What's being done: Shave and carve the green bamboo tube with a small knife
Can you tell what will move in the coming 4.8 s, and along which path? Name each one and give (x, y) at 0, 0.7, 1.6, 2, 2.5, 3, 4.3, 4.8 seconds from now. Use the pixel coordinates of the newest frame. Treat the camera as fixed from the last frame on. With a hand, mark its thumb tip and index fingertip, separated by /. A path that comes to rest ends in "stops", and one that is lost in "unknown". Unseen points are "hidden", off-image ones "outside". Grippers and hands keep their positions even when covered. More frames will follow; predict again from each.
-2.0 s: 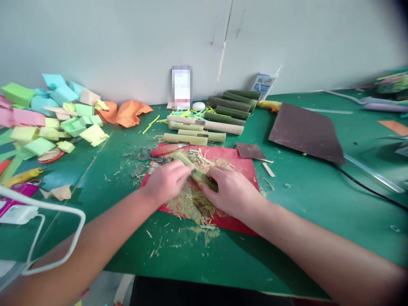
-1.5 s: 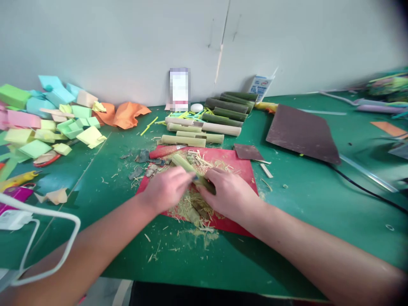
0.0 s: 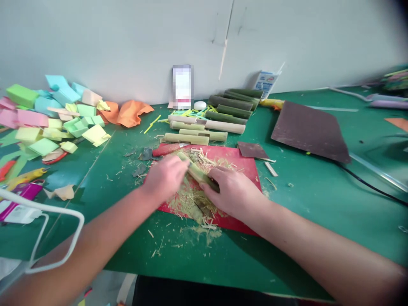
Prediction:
small dark knife: (187, 165) (203, 180) (198, 176) (195, 172) (187, 164) (186, 164) (182, 164) (173, 158)
left hand: (188, 169)/(191, 166) (197, 179)/(201, 174) (195, 177)/(199, 172) (195, 176)/(199, 171) (193, 173)/(198, 170) (194, 175)/(199, 172) (186, 166)/(188, 164) (182, 162)/(184, 162)
right hand: (206, 182)/(214, 186) (211, 184)/(220, 191) (209, 185)/(218, 189) (210, 184)/(218, 190) (210, 185)/(218, 189) (210, 186)/(217, 189) (213, 188)/(218, 188) (215, 189)/(218, 187)

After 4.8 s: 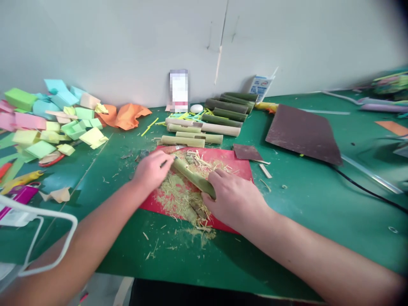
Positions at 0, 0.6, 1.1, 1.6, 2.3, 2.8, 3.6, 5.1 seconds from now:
small dark knife: (168, 161) (179, 176) (170, 164) (168, 161) (168, 162) (170, 165) stops

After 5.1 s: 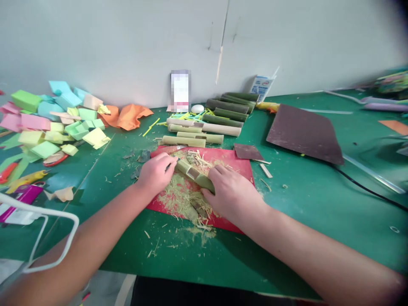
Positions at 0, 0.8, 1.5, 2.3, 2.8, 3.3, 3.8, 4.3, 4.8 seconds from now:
small dark knife: (171, 165) (173, 169) (176, 166) (179, 173) (171, 163) (193, 179) (188, 176) (173, 165) (198, 180)
left hand: (180, 167)/(181, 165) (179, 168)/(183, 163) (182, 166)/(185, 163) (186, 173)/(190, 167) (182, 168)/(185, 166) (186, 174)/(191, 170) (187, 174)/(190, 172) (183, 170)/(186, 168) (189, 178)/(192, 174)

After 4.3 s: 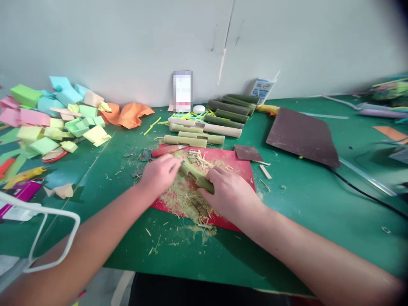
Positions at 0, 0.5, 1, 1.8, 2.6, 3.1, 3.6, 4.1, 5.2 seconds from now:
small dark knife: (176, 164) (200, 180) (174, 167) (180, 166) (199, 180) (171, 161) (180, 171) (172, 162) (182, 172)
left hand: (186, 169)/(188, 167) (191, 177)/(194, 173) (176, 163)/(179, 159) (187, 172)/(189, 170) (192, 178)/(195, 175) (180, 164)/(183, 162) (181, 165)/(184, 162) (182, 166)/(185, 165) (184, 168)/(189, 164)

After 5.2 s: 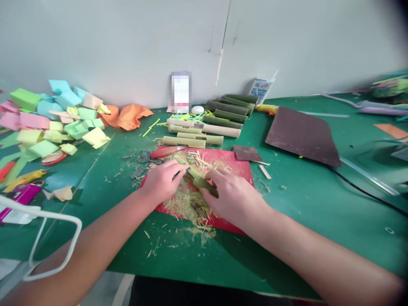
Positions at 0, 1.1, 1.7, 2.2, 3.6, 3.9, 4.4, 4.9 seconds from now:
small dark knife: (180, 173) (171, 162) (175, 167) (176, 168) (182, 178) (185, 179) (167, 165) (157, 167)
left hand: (182, 168)/(187, 164) (180, 163)/(184, 161) (181, 166)/(185, 162) (182, 167)/(187, 162) (181, 172)/(186, 167) (182, 172)/(187, 167) (171, 162)/(173, 165) (166, 152)/(168, 162)

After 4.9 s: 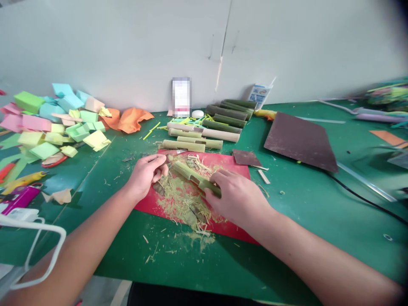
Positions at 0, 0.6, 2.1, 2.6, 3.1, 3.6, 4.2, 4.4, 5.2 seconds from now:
small dark knife: (157, 171) (162, 168) (171, 168) (179, 172) (170, 167) (171, 167) (170, 169) (174, 170) (166, 167)
left hand: (167, 156)/(169, 165) (169, 159)/(173, 159) (178, 169)/(181, 166) (182, 173)/(186, 171) (175, 167)/(181, 161) (177, 168)/(182, 160) (178, 168)/(182, 165) (180, 168)/(184, 168) (174, 169)/(173, 169)
right hand: (210, 188)/(217, 190) (207, 192)/(212, 188) (207, 191)/(212, 190) (206, 192)/(211, 192) (205, 192)/(208, 183) (209, 188)/(211, 188) (204, 193)/(207, 191) (206, 194)/(208, 192) (222, 185)/(218, 178)

